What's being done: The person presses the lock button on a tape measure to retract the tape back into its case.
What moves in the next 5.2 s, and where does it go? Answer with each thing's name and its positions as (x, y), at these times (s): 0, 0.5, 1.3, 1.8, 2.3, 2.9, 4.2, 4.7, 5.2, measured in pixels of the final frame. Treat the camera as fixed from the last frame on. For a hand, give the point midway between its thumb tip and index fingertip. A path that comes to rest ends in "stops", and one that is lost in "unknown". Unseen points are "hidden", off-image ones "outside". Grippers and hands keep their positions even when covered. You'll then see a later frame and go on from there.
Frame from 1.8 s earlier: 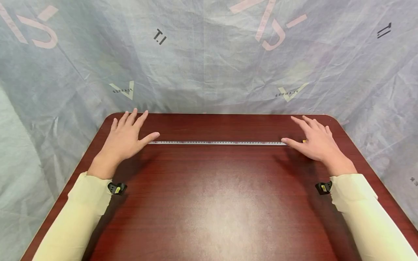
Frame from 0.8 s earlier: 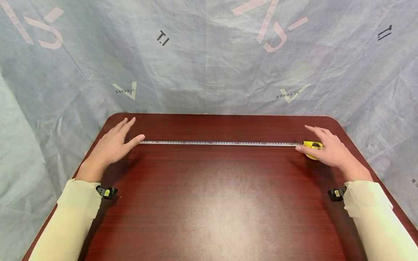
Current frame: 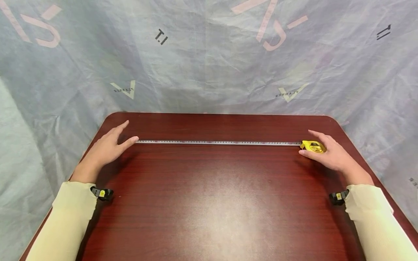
yellow tape measure: (313, 147) (313, 147) (313, 147) (314, 148) (312, 149) (315, 149) (319, 140) (321, 141) (324, 140)
left hand: (132, 129) (133, 134) (135, 138) (132, 139) (131, 141) (131, 143) (125, 130) (121, 127) (118, 124)
right hand: (307, 141) (307, 144) (306, 145) (307, 146) (308, 146) (310, 146) (313, 139) (316, 138) (318, 138)

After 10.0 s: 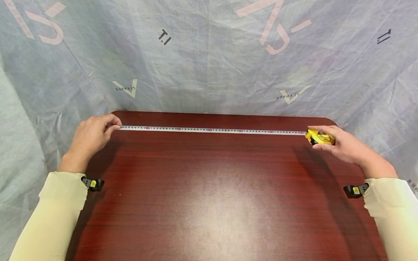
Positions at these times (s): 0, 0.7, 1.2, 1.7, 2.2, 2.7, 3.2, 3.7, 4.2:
yellow tape measure: (320, 138) (316, 140) (313, 140) (311, 139) (308, 140) (307, 140) (304, 139) (302, 140) (299, 140)
left hand: (118, 126) (122, 128) (125, 128) (127, 127) (129, 128) (130, 128) (132, 128) (133, 128) (135, 129)
right hand: (313, 138) (309, 138) (305, 139) (304, 139) (301, 139) (299, 139) (296, 139) (293, 139) (291, 140)

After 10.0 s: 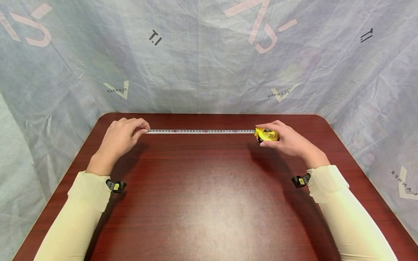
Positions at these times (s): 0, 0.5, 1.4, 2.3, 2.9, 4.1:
yellow tape measure: (266, 135) (264, 135) (260, 136) (257, 136) (255, 135) (247, 136)
left hand: (147, 131) (148, 130) (152, 130) (155, 131) (157, 131) (164, 132)

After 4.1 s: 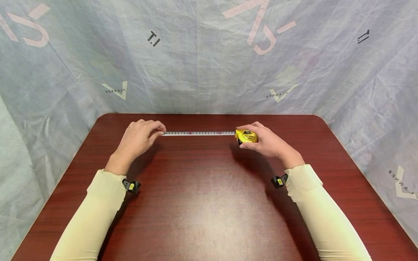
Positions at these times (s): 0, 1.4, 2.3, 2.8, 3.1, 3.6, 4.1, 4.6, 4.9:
yellow tape measure: (246, 136) (240, 136) (238, 136) (236, 137) (235, 137) (234, 137) (232, 137) stops
left hand: (163, 133) (168, 133) (173, 133) (175, 134) (177, 134) (179, 134) (181, 134) stops
right hand: (240, 138) (233, 138) (230, 138) (229, 139) (228, 139) (227, 139) (225, 139) stops

